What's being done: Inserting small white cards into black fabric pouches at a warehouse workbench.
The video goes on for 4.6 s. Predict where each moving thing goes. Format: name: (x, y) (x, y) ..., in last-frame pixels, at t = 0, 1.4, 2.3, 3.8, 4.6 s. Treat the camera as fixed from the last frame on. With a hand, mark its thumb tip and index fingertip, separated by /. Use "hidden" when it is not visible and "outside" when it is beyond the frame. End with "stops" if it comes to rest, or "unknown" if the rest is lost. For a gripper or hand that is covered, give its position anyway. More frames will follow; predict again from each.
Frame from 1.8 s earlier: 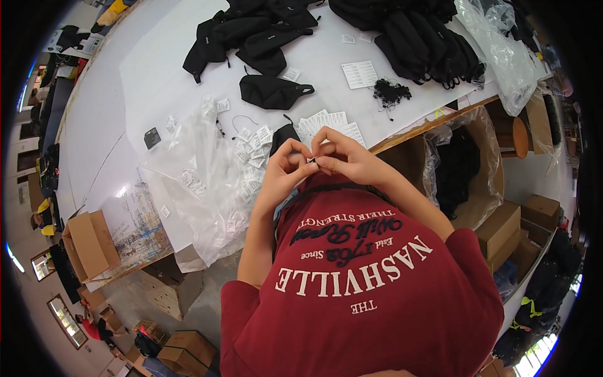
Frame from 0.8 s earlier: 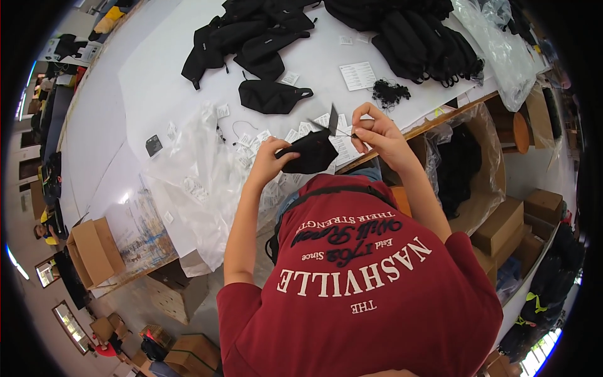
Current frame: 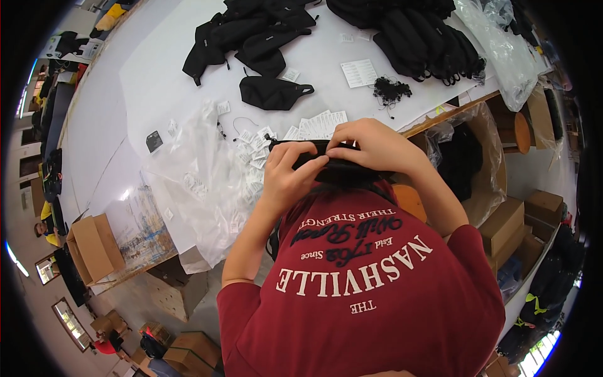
black zip pouch: (322, 160) (323, 196) (313, 169) (313, 151) (291, 133)
left hand: (320, 166)/(322, 158) (320, 208)/(320, 203) (300, 187)/(297, 181) (262, 133)/(256, 126) (257, 133)/(237, 122)
right hand: (337, 157)/(336, 152) (347, 201)/(343, 196) (426, 99)/(421, 102) (335, 164)/(341, 153) (321, 149)/(324, 139)

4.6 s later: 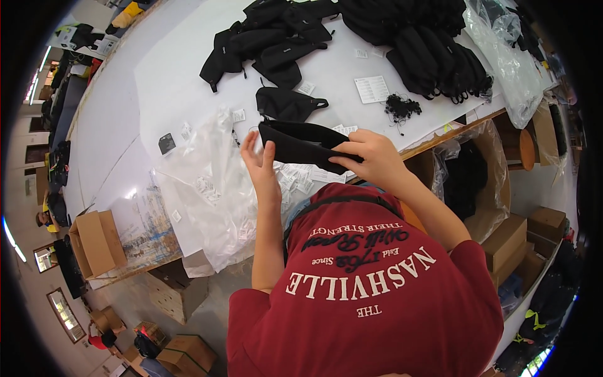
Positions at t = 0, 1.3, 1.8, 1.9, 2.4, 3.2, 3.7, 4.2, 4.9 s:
black zip pouch: (307, 145) (327, 146) (308, 132) (319, 129) (341, 170) (433, 43) stops
black and white hang tag: hidden hidden hidden hidden hidden (324, 167) (324, 167) (319, 164) (312, 150)
left hand: (274, 143)/(255, 131) (317, 141)/(319, 131) (273, 128)/(287, 117) (284, 130)/(307, 117) (305, 168)/(302, 161) (294, 176)/(284, 167) (328, 168)/(312, 157) (320, 168)/(303, 156) (310, 150)/(305, 140)
right hand: (336, 162)/(339, 152) (347, 134)/(350, 127) (349, 147)/(353, 117) (339, 171)/(320, 144) (368, 167)/(351, 152) (442, 60)/(444, 46) (431, 64)/(432, 50) (392, 128)/(395, 124) (427, 89)/(429, 88)

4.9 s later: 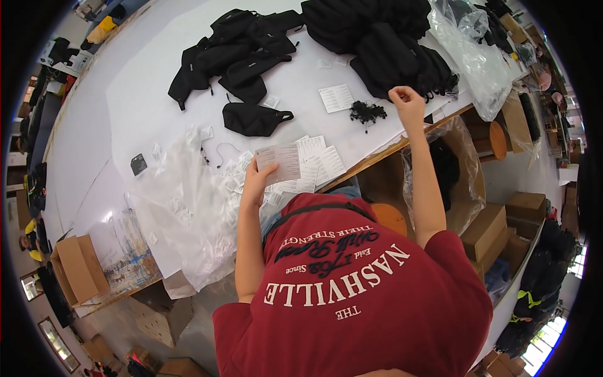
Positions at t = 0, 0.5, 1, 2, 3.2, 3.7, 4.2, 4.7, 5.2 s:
black zip pouch: (254, 120) (254, 120) (254, 120) (254, 120) (254, 120) (251, 125) (263, 153) (265, 155) (287, 167)
black and white hang tag: (279, 163) (273, 169) (296, 160) (290, 167) (301, 184) (313, 156) (294, 172) (289, 164) (296, 169)
black tag string: (386, 102) (381, 90) (361, 88) (301, 147) (298, 157) (318, 144) (281, 165) (280, 155) (295, 155)
left hand: (277, 164)/(272, 154) (278, 158)/(276, 150) (288, 167)/(279, 155) (293, 166)/(289, 153) (294, 160)/(293, 157) (285, 133)/(285, 125) (276, 169)/(273, 165) (254, 162)/(253, 161) (283, 165)/(288, 166)
right hand: (390, 92)/(392, 91) (387, 70)/(391, 70) (373, 69)/(368, 71) (299, 153)/(302, 147) (300, 161)/(301, 163) (314, 148)/(315, 151) (286, 171)/(286, 166) (303, 145)/(303, 143) (301, 158)/(299, 152)

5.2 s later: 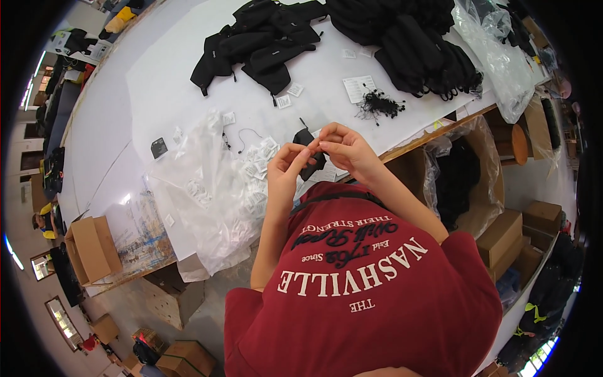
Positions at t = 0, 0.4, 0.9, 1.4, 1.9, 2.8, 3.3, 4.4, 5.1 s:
black zip pouch: (308, 154) (307, 152) (301, 151) (301, 151) (304, 151) (311, 159) (306, 164) (335, 172) (307, 155)
black and white hang tag: (318, 156) (322, 136) (324, 146) (325, 151) (322, 161) (324, 148) (339, 145) hidden (354, 150)
black tag string: (317, 142) (310, 142) (315, 147) (315, 147) (316, 150) (325, 137) (338, 140) hidden hidden
left hand: (304, 152)/(309, 153) (296, 150)/(300, 153) (315, 155)/(315, 156) (316, 156)/(314, 155) (316, 157)/(314, 156) (304, 161)/(318, 145) (299, 171)/(291, 157) (322, 185)/(318, 176) (298, 168)/(296, 163)
right hand: (322, 145)/(321, 139) (321, 145)/(326, 138) (321, 143)/(320, 148) (319, 142)/(319, 147) (317, 146)/(321, 150) (329, 137)/(333, 147) (348, 132)/(352, 141) (365, 129)/(359, 120) (358, 155)/(351, 154)

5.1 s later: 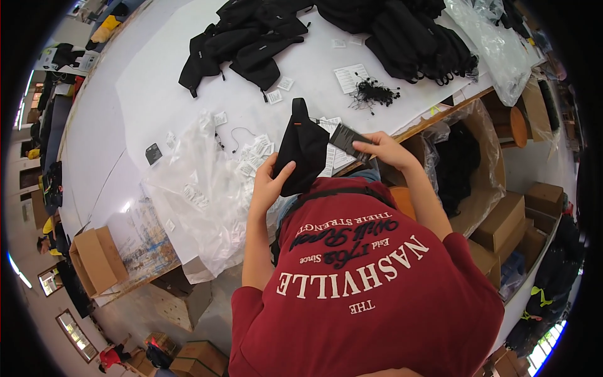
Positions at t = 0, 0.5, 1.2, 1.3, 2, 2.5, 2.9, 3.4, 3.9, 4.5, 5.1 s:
black zip pouch: (301, 151) (331, 173) (331, 178) (332, 180) (333, 166) (336, 158) (328, 162) (322, 154) (306, 159) (305, 159) (293, 139)
black and white hang tag: (350, 142) (384, 81) (383, 113) (379, 119) (392, 96) hidden hidden hidden hidden hidden hidden
small white sachet: hidden hidden hidden hidden hidden hidden hidden (252, 138) (288, 137) (294, 144) hidden
left hand: (293, 164)/(291, 160) (323, 189)/(319, 187) (334, 198)/(329, 196) (335, 199)/(329, 197) (320, 178)/(315, 169) (328, 170)/(329, 160) (321, 162)/(320, 158) (260, 141)/(251, 141) (292, 140)/(288, 133) (297, 150)/(299, 145) (252, 145)/(238, 137)
right hand: (353, 147)/(347, 146) (424, 96)/(393, 84) (381, 113)/(362, 114) (381, 115)/(363, 118) (407, 88)/(401, 103) (329, 147)/(343, 146) (337, 177)/(347, 164) (336, 163)/(345, 155) (320, 167)/(324, 158) (319, 162)/(325, 156) (313, 146)/(320, 139)

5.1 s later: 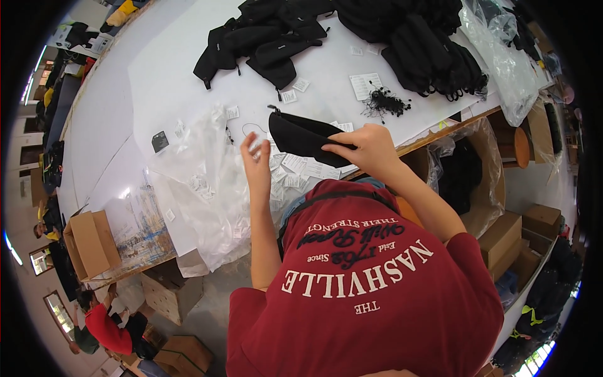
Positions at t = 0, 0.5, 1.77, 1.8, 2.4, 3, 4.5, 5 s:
black zip pouch: (309, 139) (291, 130) (284, 132) (282, 133) (312, 131) (352, 135) (419, 48) (419, 48)
black and white hang tag: hidden hidden hidden hidden hidden hidden (305, 167) (290, 157)
left hand: (265, 141)/(251, 132) (274, 137)/(293, 125) (278, 127)/(290, 121) (272, 126)/(284, 121) (291, 127)/(309, 119) (328, 134)/(325, 118) (297, 169)/(288, 171) (297, 154)/(287, 148)
right hand: (328, 148)/(335, 141) (310, 148)/(314, 138) (319, 162)/(323, 155) (318, 173)/(321, 165) (343, 155)/(323, 133) (380, 133)/(380, 116) (357, 124)/(359, 121) (383, 75)/(387, 73)

